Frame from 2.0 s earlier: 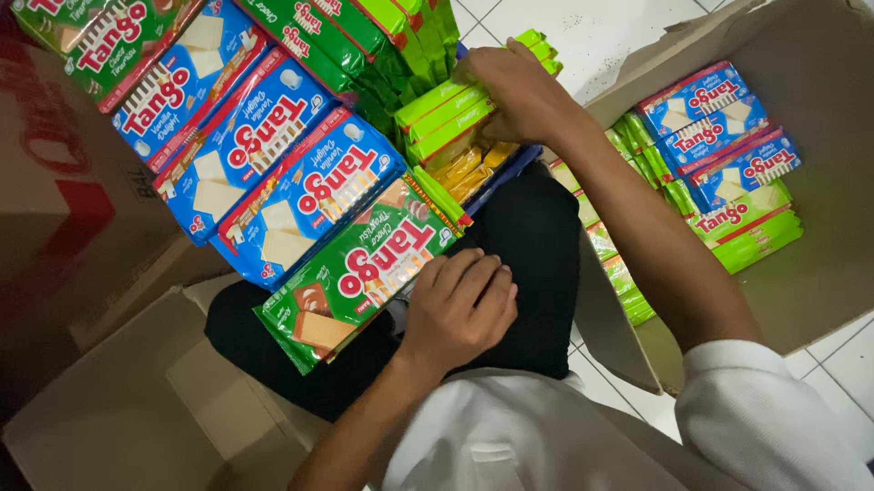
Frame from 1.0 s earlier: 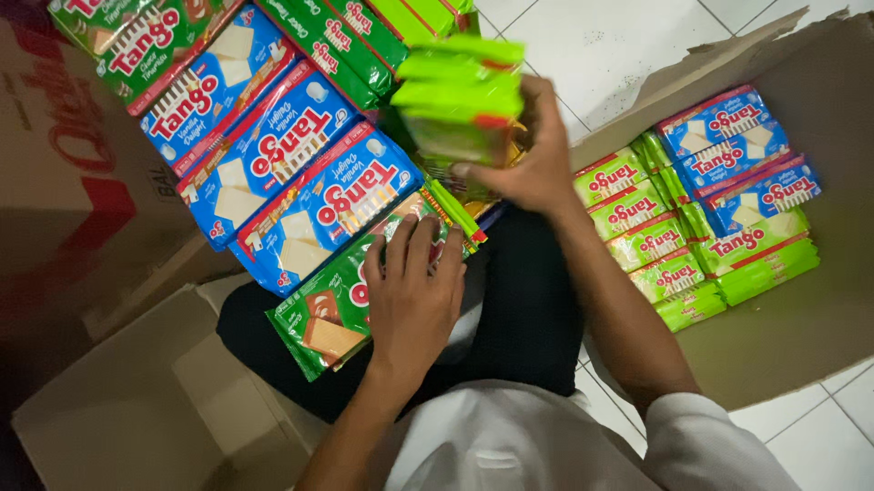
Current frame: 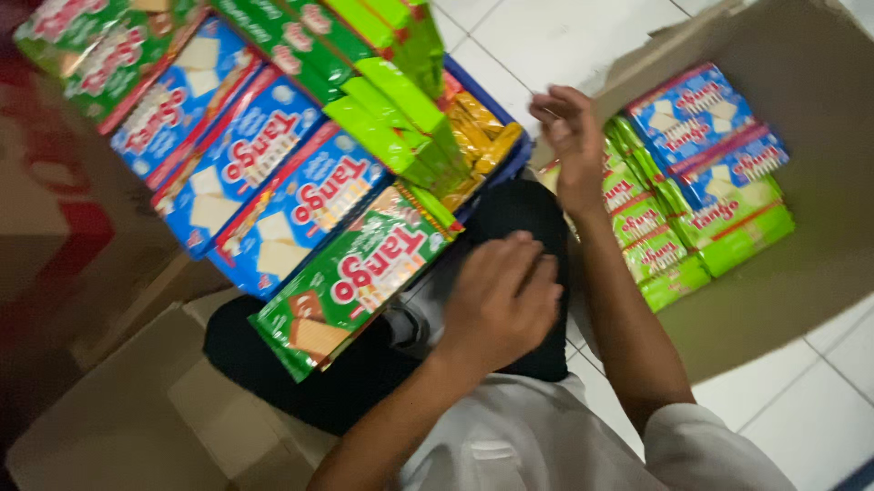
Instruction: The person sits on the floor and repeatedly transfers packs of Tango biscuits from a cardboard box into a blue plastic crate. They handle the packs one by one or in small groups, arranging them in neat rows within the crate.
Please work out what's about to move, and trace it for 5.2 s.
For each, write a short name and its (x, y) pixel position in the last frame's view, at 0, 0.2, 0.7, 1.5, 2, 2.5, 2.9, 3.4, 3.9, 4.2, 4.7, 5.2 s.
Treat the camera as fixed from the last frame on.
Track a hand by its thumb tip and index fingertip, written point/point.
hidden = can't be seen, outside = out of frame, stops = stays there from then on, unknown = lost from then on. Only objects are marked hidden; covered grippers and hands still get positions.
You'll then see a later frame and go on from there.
blue Tango vanilla wafer pack: (733, 168) (733, 168) (745, 167) (733, 177) (670, 81) (432, 90) (423, 107) (420, 86) (432, 87) (439, 101) (493, 90) (667, 139)
left hand: (561, 285)/(557, 262) (628, 262)/(636, 243) (602, 274)/(602, 256) (611, 276)/(610, 258) (621, 250)/(625, 246) (411, 246)/(406, 231) (421, 172)/(416, 94) (441, 157)/(433, 77) (430, 151)/(444, 88) (425, 155)/(436, 83) (564, 263)/(566, 253) (567, 258)/(563, 259)
right hand: (555, 125)/(552, 90) (655, 177)/(653, 170) (692, 200)/(706, 216) (704, 195)/(724, 204) (619, 133)/(675, 101) (455, 133)/(475, 94) (464, 138)/(453, 106) (458, 121)/(445, 94) (452, 138)/(448, 88) (451, 142)/(448, 77) (483, 121)/(494, 102) (652, 146)/(668, 133)

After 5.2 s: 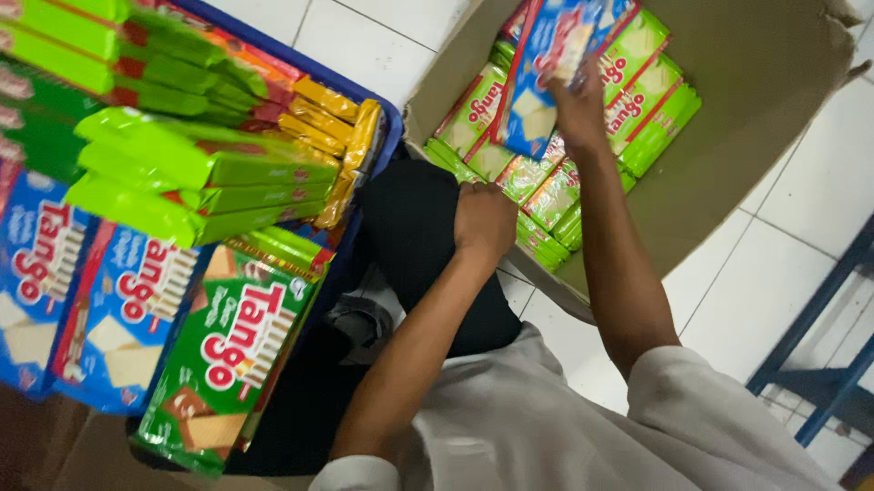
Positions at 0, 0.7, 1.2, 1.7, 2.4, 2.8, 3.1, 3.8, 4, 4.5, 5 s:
blue Tango vanilla wafer pack: (553, 71) (472, 112) stops
stack of lime-green Tango wafer packs: (624, 57) (624, 57) (624, 57) (618, 68) (613, 73) (611, 78) (611, 78) (551, 153) (550, 149) (577, 139) (493, 135)
left hand: (501, 214)/(498, 216) (491, 211)/(488, 213) (493, 207)/(493, 200) (500, 204)/(499, 195) (498, 209)/(494, 196) (496, 210)/(496, 195) (500, 204)/(500, 193) (491, 207)/(493, 189) (492, 206)/(494, 191) (553, 175)/(521, 151) (505, 181)/(462, 119)
right hand: (546, 73)/(559, 54) (480, 122)/(502, 116) (580, 98)/(600, 114) (599, 83)/(610, 107) (583, 111)/(586, 137) (590, 138)/(581, 143) (573, 142)/(583, 141) (526, 150)/(569, 166) (512, 150)/(583, 148) (551, 174)/(595, 144) (532, 190)/(522, 85)

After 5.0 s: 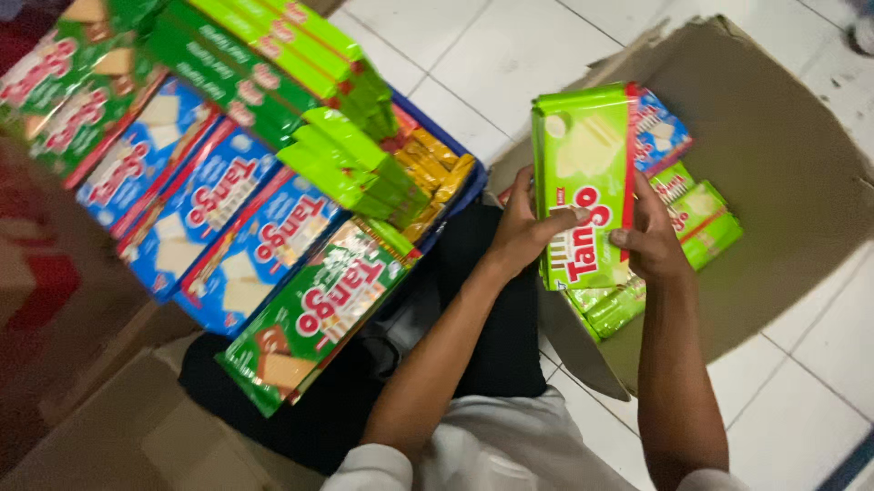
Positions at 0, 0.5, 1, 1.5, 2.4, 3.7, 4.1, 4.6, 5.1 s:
stack of lime-green Tango wafer packs: (584, 184) (457, 93) (392, 120) stops
stack of lime-green Tango wafer packs: (511, 233) (511, 233) (511, 233) (511, 233) (511, 233) (511, 233) (505, 235) (511, 234) (600, 207)
left hand: (586, 222)/(557, 171) (359, 160)/(345, 121) (359, 173)/(367, 124) (395, 190)/(376, 134) (584, 290)/(578, 278) (559, 315)/(541, 319) (557, 317)/(540, 321) (565, 309)/(546, 312) (573, 304)/(563, 303)
right hand: (604, 239)/(609, 159) (432, 143)/(488, 73) (412, 171)/(431, 109) (421, 166)/(428, 97) (583, 254)/(590, 250) (512, 263)/(493, 249) (506, 264)/(492, 255) (511, 268)/(493, 251) (616, 241)/(621, 206)

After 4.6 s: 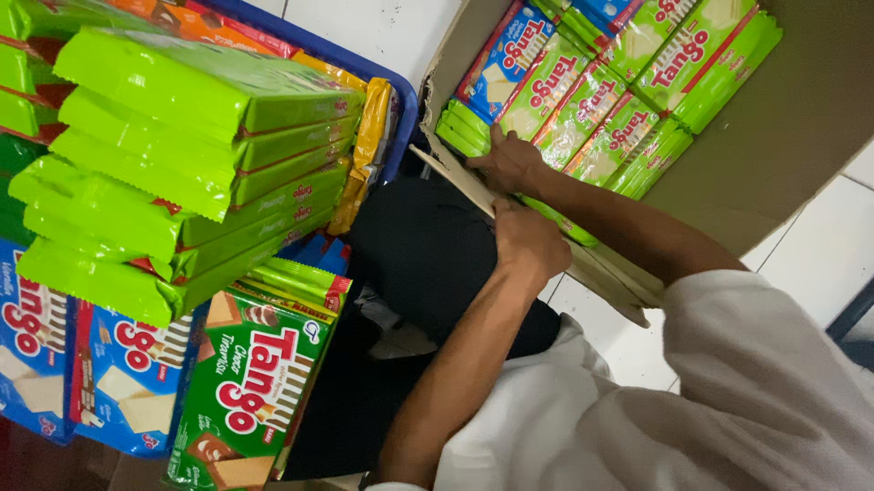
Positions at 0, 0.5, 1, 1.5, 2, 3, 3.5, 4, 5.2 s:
stack of lime-green Tango wafer packs: (475, 139) (579, 85) (515, 291) outside outside outside outside outside hidden
left hand: (560, 228)/(538, 233) (568, 216)/(556, 216) (488, 456)/(389, 253) outside outside outside outside outside (547, 232)/(532, 223)
right hand: (488, 177)/(462, 163) (609, 125)/(607, 72) (604, 311)/(643, 153) outside (89, 280)/outside outside outside outside (569, 166)/(579, 151)

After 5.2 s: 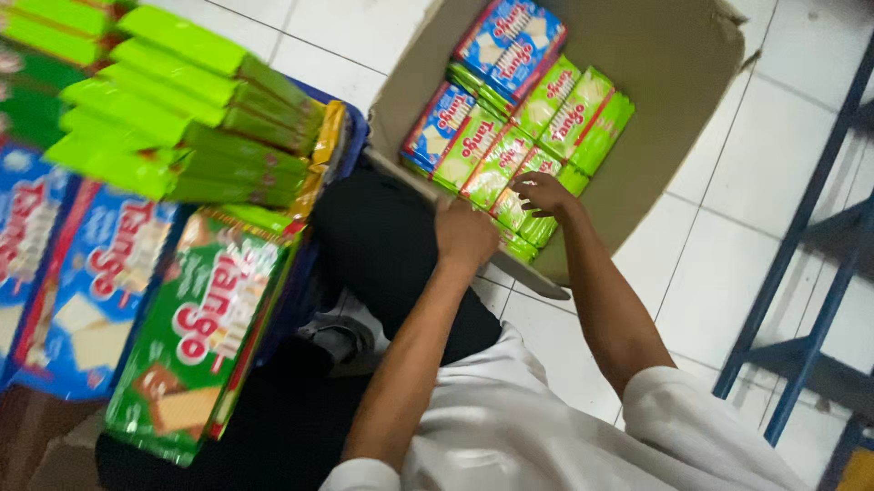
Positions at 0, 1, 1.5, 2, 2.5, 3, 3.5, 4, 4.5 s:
stack of lime-green Tango wafer packs: (513, 243) (487, 227) (491, 222) (542, 150) outside outside outside outside outside
left hand: (497, 227)/(485, 224) (491, 240)/(470, 244) (485, 226)/(474, 235) (527, 205)/(464, 129) (295, 334)/outside outside outside outside outside
right hand: (510, 185)/(517, 178) (476, 240)/(464, 215) (471, 230)/(469, 197) (551, 155)/(578, 87) (388, 212)/outside (297, 92)/(270, 29) (111, 54)/outside (122, 12)/outside (426, 53)/(428, 43)

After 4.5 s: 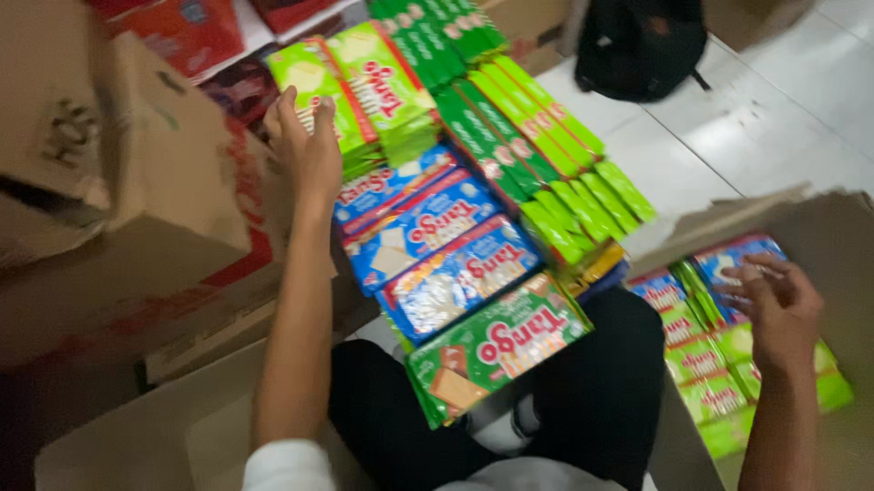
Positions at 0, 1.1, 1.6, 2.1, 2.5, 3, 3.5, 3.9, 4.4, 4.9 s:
stack of lime-green Tango wafer packs: (325, 106) hidden hidden hidden hidden (308, 122) stops
stack of lime-green Tango wafer packs: (746, 435) (746, 435) (736, 426) (745, 428) (768, 422) (768, 383) (384, 268) (365, 219) (368, 211) (379, 248)
left hand: (323, 103)/(294, 90) (655, 417)/(628, 415) (677, 430)/(641, 421) (682, 425)/(646, 416) (672, 418)/(639, 407) (737, 388)/(704, 311) (374, 277)/(339, 237) (346, 208)/(343, 194) (333, 205)/(341, 198) (419, 286)/(401, 269)
right hand: (746, 268)/(748, 261) (661, 408)/(707, 412) (695, 413)/(749, 448) (710, 414)/(762, 413) (750, 399)/(821, 419) (796, 396)/(843, 329) (618, 331)/(637, 257) (589, 300)/(594, 243) (614, 303)/(615, 253) (707, 309)/(705, 284)

